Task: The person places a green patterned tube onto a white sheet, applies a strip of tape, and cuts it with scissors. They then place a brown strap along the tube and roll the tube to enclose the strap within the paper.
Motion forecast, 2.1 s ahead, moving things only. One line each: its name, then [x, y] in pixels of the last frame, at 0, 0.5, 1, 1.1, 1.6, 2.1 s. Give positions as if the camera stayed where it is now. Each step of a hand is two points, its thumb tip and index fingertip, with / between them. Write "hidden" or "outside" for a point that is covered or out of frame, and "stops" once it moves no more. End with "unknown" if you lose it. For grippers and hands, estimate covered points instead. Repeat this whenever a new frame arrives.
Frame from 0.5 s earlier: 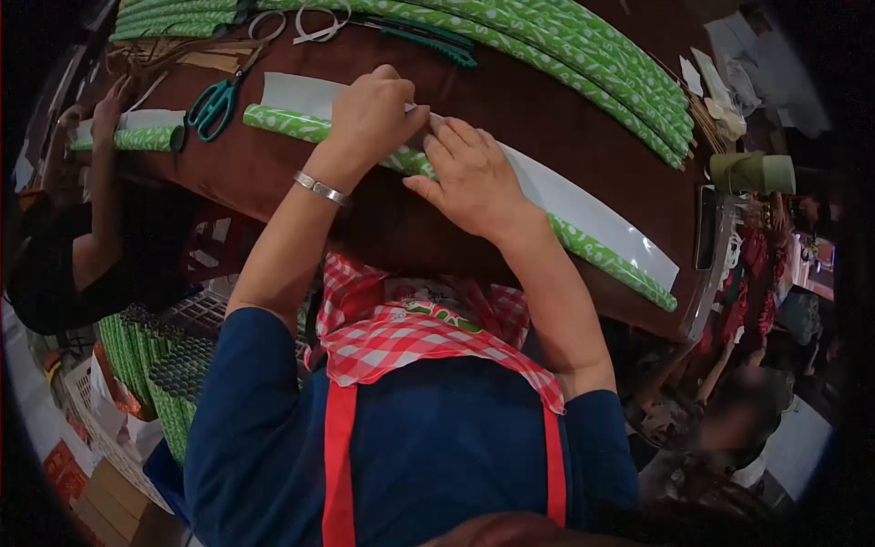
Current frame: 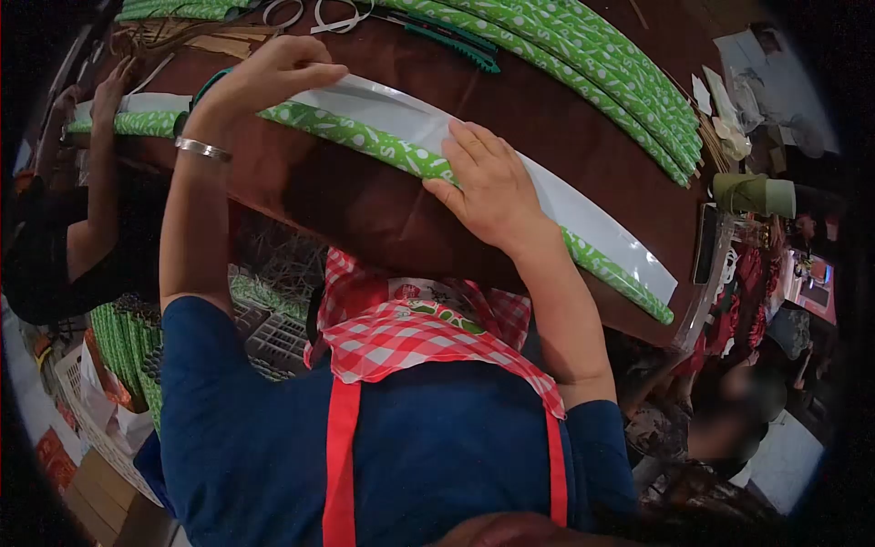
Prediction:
white tape strip: [399, 97] [372, 90] stops
left hand: [340, 75]/[322, 81] [289, 73]/[271, 74] [284, 63]/[274, 59] [284, 64]/[274, 58] [287, 64]/[275, 51] [287, 62]/[274, 47]

